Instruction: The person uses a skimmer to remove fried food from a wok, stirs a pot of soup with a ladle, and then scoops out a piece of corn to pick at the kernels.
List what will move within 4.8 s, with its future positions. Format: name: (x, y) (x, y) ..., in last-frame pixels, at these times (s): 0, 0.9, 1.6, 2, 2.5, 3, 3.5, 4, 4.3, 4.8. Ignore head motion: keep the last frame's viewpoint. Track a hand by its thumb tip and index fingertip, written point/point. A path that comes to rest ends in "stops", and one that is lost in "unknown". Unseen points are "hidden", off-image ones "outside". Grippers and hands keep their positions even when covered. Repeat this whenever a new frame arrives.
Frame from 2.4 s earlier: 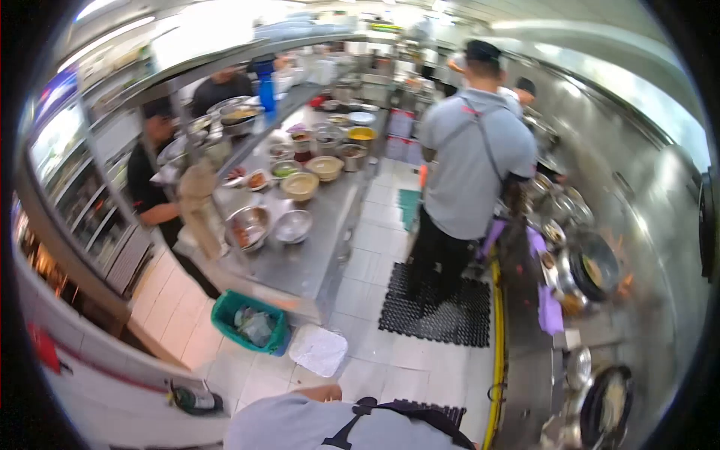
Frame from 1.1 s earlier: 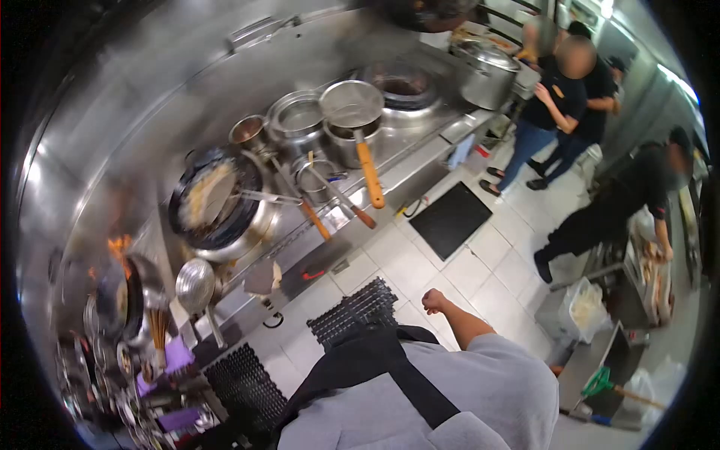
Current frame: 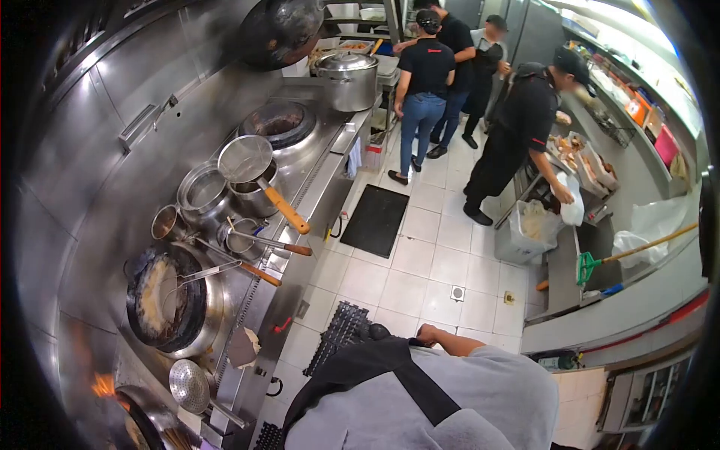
wire mesh skimmer with metal handle: (175, 287) (175, 287) (175, 287) (175, 287) (175, 287) (151, 281) (161, 287) (154, 304) (154, 307) (145, 307)
perforated steel skimmer: (195, 389) (195, 389) (195, 389) (195, 389) (195, 389) (195, 389) (195, 389) (185, 380) (179, 371) (175, 372)
fried food pieces: (152, 292) (152, 292) (152, 292) (152, 292) (152, 292) (152, 292) (163, 315) (163, 331) (161, 332) (155, 337)
left hand: (318, 383)/(310, 374) (334, 315)/(317, 293) (358, 412)/(355, 412) (307, 389)/(309, 388) (347, 434)/(349, 435) (350, 417)/(354, 417) (246, 428)/(247, 420) (223, 400)/(224, 401) (223, 395)/(221, 394) (220, 395)/(220, 396)
right hand: (418, 339)/(419, 342) (351, 296)/(336, 298) (390, 304)/(393, 305) (295, 283)/(294, 283) (226, 273)/(207, 263) (197, 261)/(190, 262) (200, 275)/(198, 279) (201, 296)/(198, 299) (205, 306)/(200, 309) (204, 312)/(197, 312)

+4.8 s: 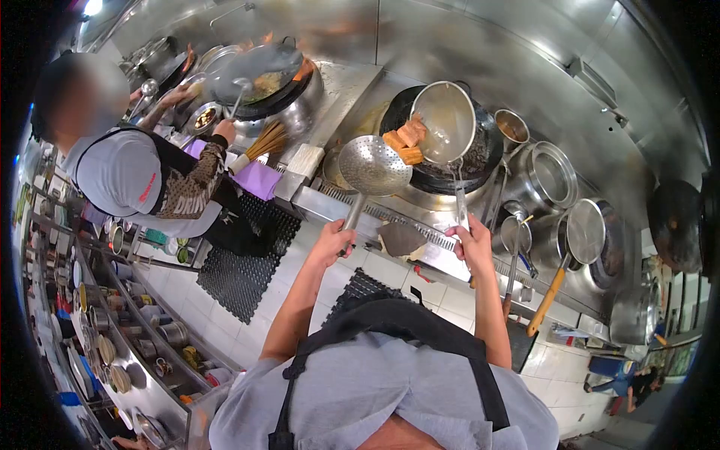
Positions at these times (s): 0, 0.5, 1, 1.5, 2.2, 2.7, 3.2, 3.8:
wire mesh skimmer with metal handle: (447, 135) (429, 133) (460, 139) (459, 148) stops
perforated steel skimmer: (372, 172) (374, 176) (364, 183) (349, 177) (344, 175) (348, 178) (344, 173) (344, 173)
steel ladle with dark wooden handle: (515, 252) (515, 252) (515, 252) (524, 256) (367, 222) (383, 218) (302, 286) (160, 422)
fried food pieces: (406, 139) (381, 166) (369, 179) (351, 168) (343, 166) (348, 173) (250, 280) (146, 426)
left hand: (355, 234)/(353, 232) (356, 231)/(356, 228) (346, 254)/(348, 248) (334, 246)/(335, 238) (331, 243)/(329, 240) (346, 224)/(347, 228) (312, 374)/(312, 375) (288, 442)/(289, 440)
right hand: (459, 229)/(456, 216) (460, 240)/(459, 215) (486, 203)/(490, 195) (509, 283)/(515, 281) (369, 236)/(358, 236) (388, 233)/(378, 234) (332, 322)/(323, 318) (168, 429)/(168, 429)

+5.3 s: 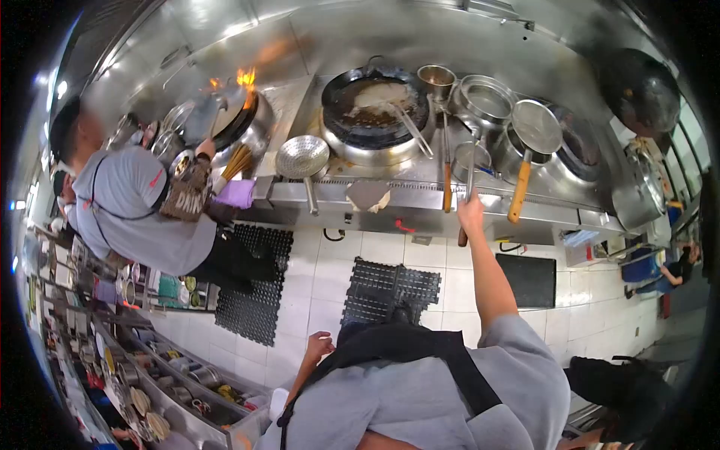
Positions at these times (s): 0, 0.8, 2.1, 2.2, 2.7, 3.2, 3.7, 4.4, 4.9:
steel ladle with dark wooden handle: (470, 180) (455, 176) hidden hidden hidden hidden hidden hidden hidden
steel stockpot lid: (647, 180) (647, 180) (653, 182) (651, 182) (625, 158) (599, 176) stops
long soup ladle with light wooden handle: hidden (673, 202) (673, 202) (673, 202) (670, 199) (663, 195) stops
left hand: (331, 342)/(330, 335) (418, 298)/(414, 298) (660, 175)/(661, 174) (659, 175)/(658, 174) (645, 154)/(642, 146) (622, 168)/(617, 160) stops
right hand: (462, 201)/(471, 189) (485, 378)/(484, 380) (627, 296)/(625, 298) (648, 275)/(648, 277) (674, 207)/(674, 206) (676, 212)/(672, 205) (680, 212)/(674, 203) (673, 216)/(670, 215) (671, 215)/(669, 206)

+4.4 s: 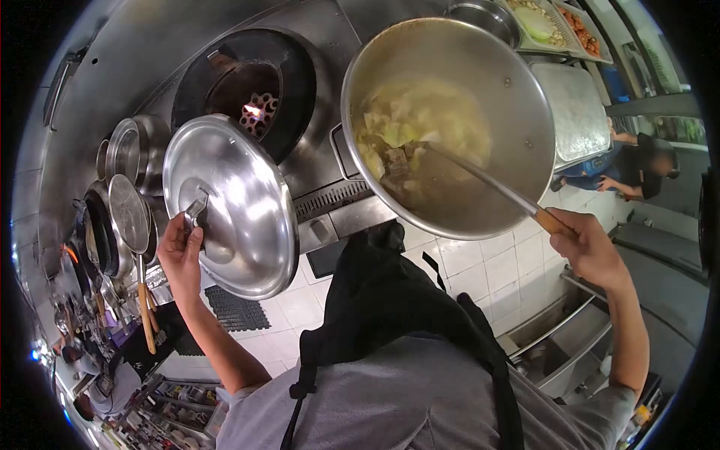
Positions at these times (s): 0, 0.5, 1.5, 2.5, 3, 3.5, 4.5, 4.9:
steel stockpot lid: (229, 207) (235, 209) (240, 211) (242, 211) (241, 215) stops
long soup ladle with light wooden handle: (481, 177) (503, 167) (494, 199) (483, 201) (514, 200) (534, 163) (480, 177) (485, 188)
piece of corn on the cob: hidden hidden (370, 165) (368, 171) (402, 165) hidden hidden hidden
left hand: (197, 229)/(186, 214) (205, 226)/(195, 211) (211, 229)/(200, 214) (214, 229)/(203, 213) (213, 230)/(203, 213) (216, 228)/(208, 211) (216, 233)/(206, 218) (218, 228)/(209, 213)
right hand: (554, 238)/(550, 216) (550, 225)/(548, 189) (541, 240)/(528, 217) (559, 257)/(544, 215) (600, 270)/(598, 228) (588, 207)/(568, 172) (563, 223)/(546, 194) (584, 244)/(566, 217)

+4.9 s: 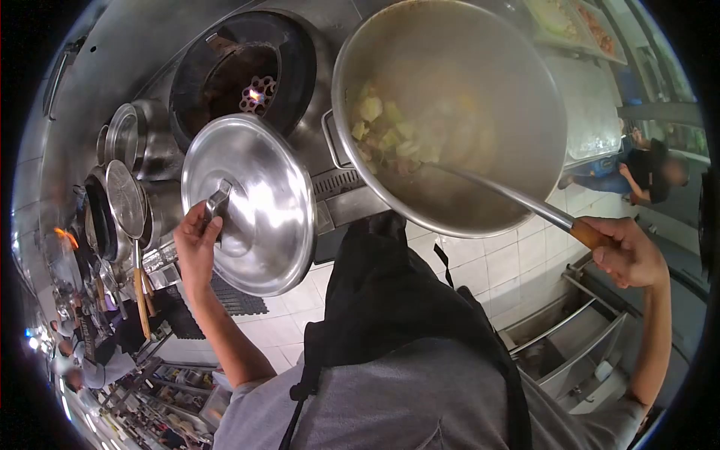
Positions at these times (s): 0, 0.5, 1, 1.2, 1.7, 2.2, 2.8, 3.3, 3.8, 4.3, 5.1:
steel stockpot lid: (248, 205) (248, 201) (247, 204) (247, 206) (243, 210) (245, 206) (244, 203) (245, 198) (247, 201) (245, 198) (249, 166)
long soup ladle with light wooden handle: (506, 192) (576, 162) (556, 166) (553, 173) (529, 183) (534, 198) (567, 198) (515, 234) (582, 206) (537, 190) (543, 273)
piece of corn on the cob: hidden hidden hidden hidden hidden hidden hidden (428, 133) (420, 121) (420, 121) (468, 232)
left hand: (218, 219)/(209, 202) (219, 216)/(211, 198) (218, 218)/(211, 201) (218, 219)/(211, 202) (216, 223)/(208, 206) (214, 220)/(206, 202) (215, 218)/(207, 200) (211, 221)/(201, 200) (215, 220)/(206, 198) (213, 220)/(203, 199) (203, 186)/(190, 155)
right hand: (599, 259)/(583, 229) (639, 238)/(626, 199) (632, 202)/(604, 176) (625, 211)/(603, 177) (622, 219)/(598, 187) (621, 243)/(604, 228) (623, 261)/(623, 234) (604, 308)/(580, 299) (636, 318)/(637, 285) (580, 260)/(586, 225) (604, 379)/(619, 354)

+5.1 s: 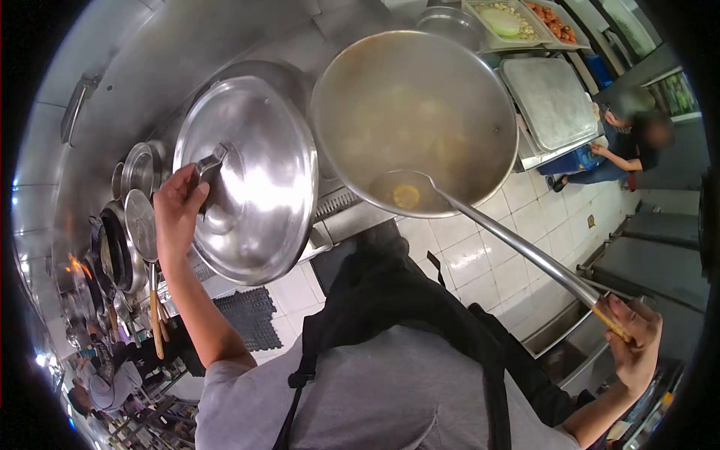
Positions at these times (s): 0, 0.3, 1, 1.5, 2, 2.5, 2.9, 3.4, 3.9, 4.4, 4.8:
steel stockpot lid: (244, 180) (268, 152) (420, 116) (422, 117) (422, 117) (422, 117) (422, 117) (422, 117) (422, 117) hidden hidden
long soup ladle with light wooden handle: (506, 234) (522, 238) (603, 177) (585, 178) (598, 191) (590, 170) (554, 80) hidden hidden hidden hidden
piece of corn on the cob: (406, 196) (425, 193) (565, 84) (489, 59) (478, 48) (468, 39) (281, 117) (296, 274) (259, 321) (209, 371) (215, 446)
left hand: (208, 183)/(200, 164) (224, 137)/(219, 113) (440, 90)/(439, 76) (494, 67)/(503, 56) (496, 60)/(500, 58) (490, 40)/(498, 28) (302, 121)/(295, 92) (273, 309)/(271, 293) (225, 370)/(214, 365) (231, 433)/(224, 430) outside
right hand: (611, 333)/(618, 298) (605, 337)/(618, 304) (619, 291)/(616, 271) (616, 301)/(610, 277) (623, 290)/(615, 267) (631, 272)/(617, 251) (596, 141)/(585, 131) (518, 63)/(513, 64) (260, 366)/(237, 350) (207, 424)/(202, 423) outside

